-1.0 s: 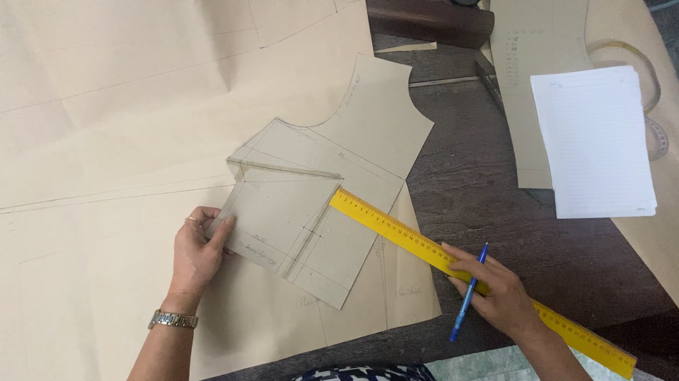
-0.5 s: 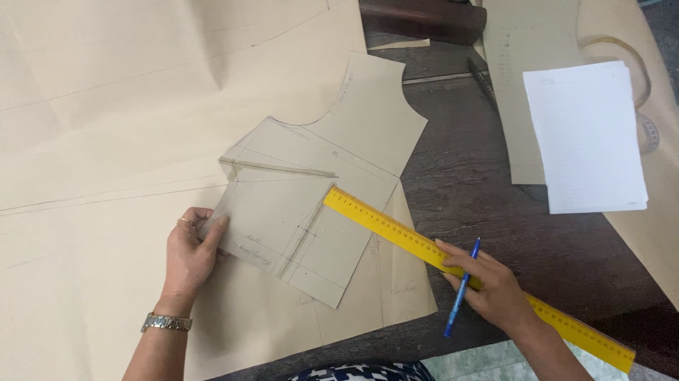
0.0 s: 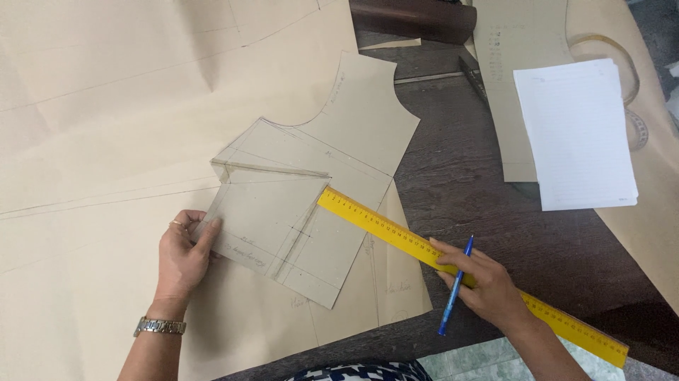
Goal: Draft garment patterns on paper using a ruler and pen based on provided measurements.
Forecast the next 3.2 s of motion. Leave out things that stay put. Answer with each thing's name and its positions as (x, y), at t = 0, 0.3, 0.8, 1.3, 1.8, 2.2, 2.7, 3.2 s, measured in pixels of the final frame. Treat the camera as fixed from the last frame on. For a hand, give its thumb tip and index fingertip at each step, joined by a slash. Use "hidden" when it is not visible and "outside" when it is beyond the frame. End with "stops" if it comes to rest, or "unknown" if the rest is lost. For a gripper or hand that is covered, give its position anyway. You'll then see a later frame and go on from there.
yellow ruler: (474, 276) (474, 276) (475, 277) (475, 278) (477, 275) (468, 271) (468, 268) (446, 220)
blue pen: (456, 286) (456, 286) (457, 285) (457, 286) (458, 283) (458, 280) (460, 280) (415, 206)
left hand: (218, 220)/(210, 227) (217, 220)/(210, 228) (216, 220)/(208, 227) (217, 220)/(211, 227) (219, 219)/(210, 226) (264, 237)/(274, 225) (313, 250)/(317, 247) (295, 241)/(294, 207)
right hand: (444, 278)/(430, 256) (444, 280)/(430, 252) (444, 280)/(431, 257) (445, 278)/(431, 257) (444, 278)/(432, 258) (445, 277)/(434, 259) (444, 273)/(435, 256) (425, 206)/(401, 178)

